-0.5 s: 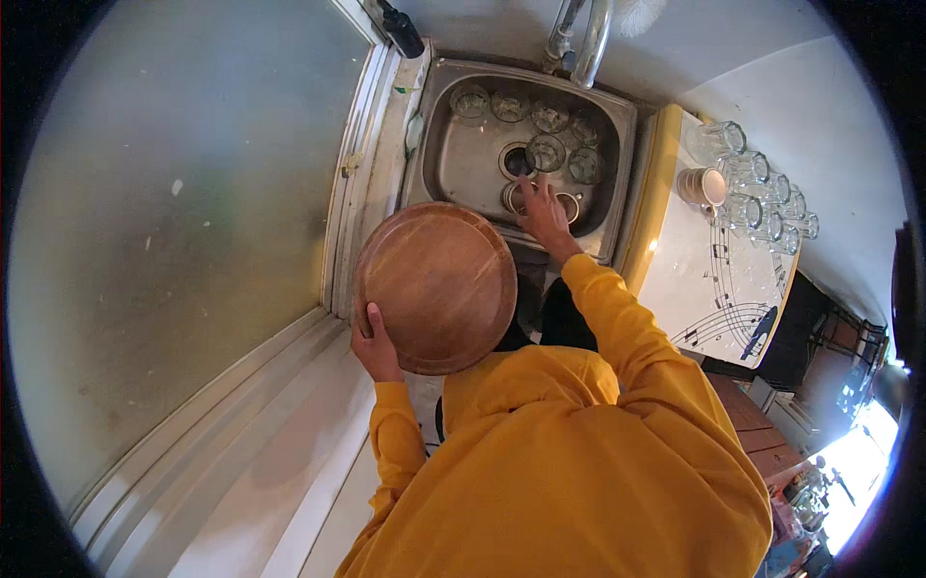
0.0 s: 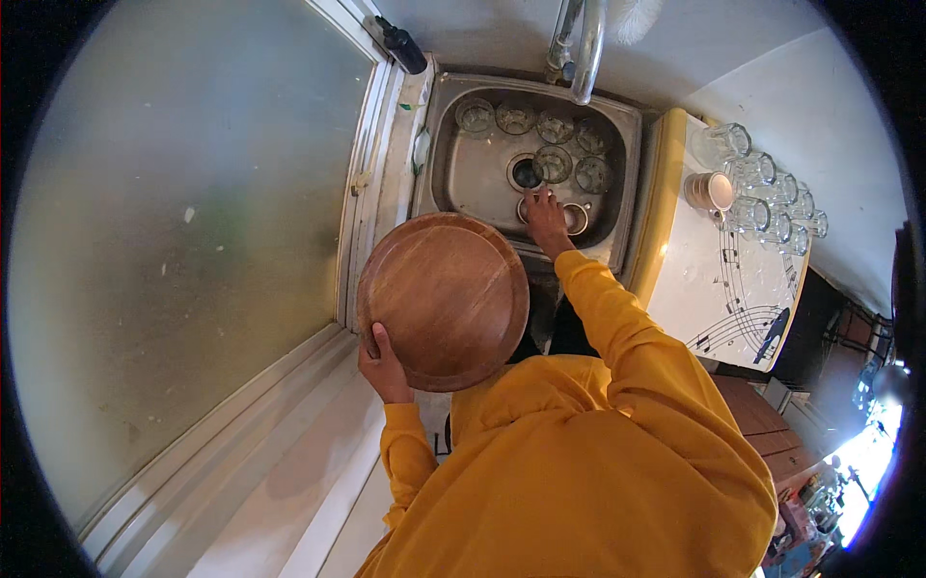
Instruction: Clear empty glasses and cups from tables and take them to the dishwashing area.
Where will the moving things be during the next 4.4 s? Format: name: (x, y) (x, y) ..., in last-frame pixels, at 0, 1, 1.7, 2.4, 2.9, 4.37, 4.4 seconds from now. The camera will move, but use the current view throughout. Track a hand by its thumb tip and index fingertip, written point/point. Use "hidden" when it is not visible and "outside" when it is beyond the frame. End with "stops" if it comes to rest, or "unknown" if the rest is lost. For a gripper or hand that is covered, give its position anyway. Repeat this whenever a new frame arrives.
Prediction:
round wooden tray: (443, 302) (565, 266) (670, 421) (653, 519) (651, 540) outside outside
left hand: (375, 324)/(379, 322) (488, 240)/(487, 236) (666, 406)/(673, 368) (663, 516)/(673, 493) (662, 536)/(670, 519) outside outside
right hand: (536, 221)/(529, 189) (652, 279)/(635, 267) (675, 453)/(686, 453) (642, 533)/(650, 538) (639, 553)/(641, 557) outside outside

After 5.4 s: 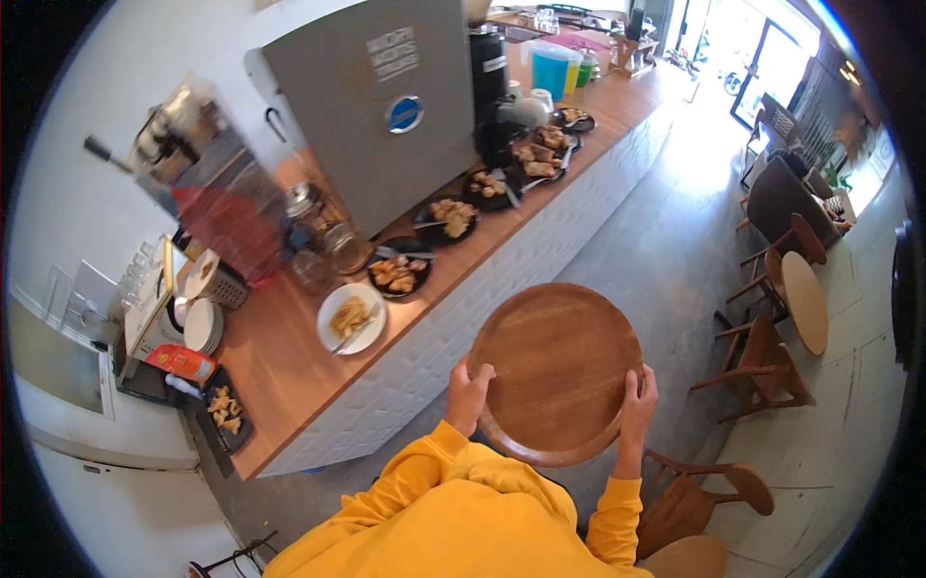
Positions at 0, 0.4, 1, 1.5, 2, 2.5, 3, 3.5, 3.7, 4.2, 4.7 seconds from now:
round wooden tray: (556, 374) (622, 255) (683, 176) (695, 122) (699, 97) (701, 88) (700, 79) (704, 72) stops
left hand: (490, 368)/(491, 358) (574, 252)/(572, 247) (656, 163)/(653, 161) (677, 115)/(677, 116) (685, 90)/(685, 90) (691, 83)/(691, 83) (691, 75)/(691, 75) (693, 66)/(694, 67) (695, 66)/(695, 66) (702, 63)/(701, 63) (701, 60)/(699, 63)
right hand: (633, 373)/(632, 365) (678, 255)/(675, 251) (716, 189)/(712, 185) (718, 128)/(715, 126) (718, 104)/(716, 104) (714, 94)/(716, 96) (712, 83)/(714, 85) (717, 79)/(717, 80) (716, 78)/(717, 80) stops

